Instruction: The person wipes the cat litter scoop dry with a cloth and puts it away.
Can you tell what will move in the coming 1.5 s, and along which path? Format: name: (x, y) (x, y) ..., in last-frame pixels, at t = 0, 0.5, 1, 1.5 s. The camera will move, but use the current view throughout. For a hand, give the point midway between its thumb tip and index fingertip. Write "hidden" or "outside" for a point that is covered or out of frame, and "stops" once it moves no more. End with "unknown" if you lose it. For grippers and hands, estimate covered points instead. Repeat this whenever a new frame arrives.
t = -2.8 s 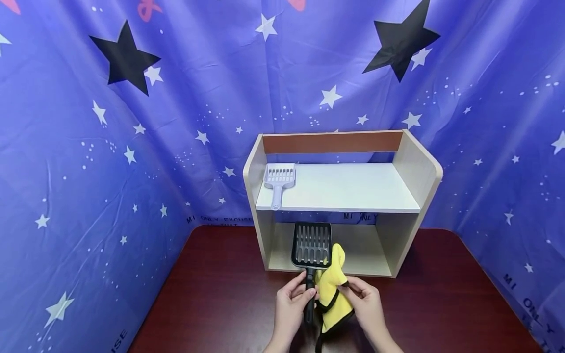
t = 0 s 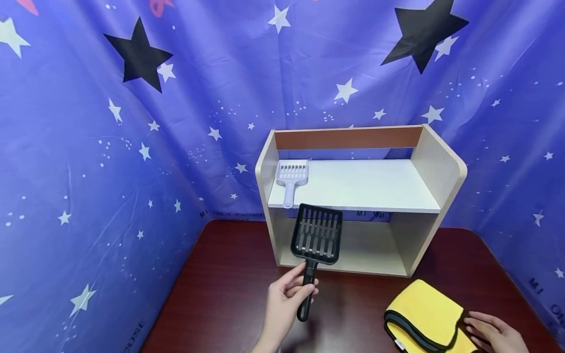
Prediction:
black cat litter scoop: (314, 248) (324, 205) (328, 187) hidden
left hand: (314, 274) (325, 227) (330, 199) unknown

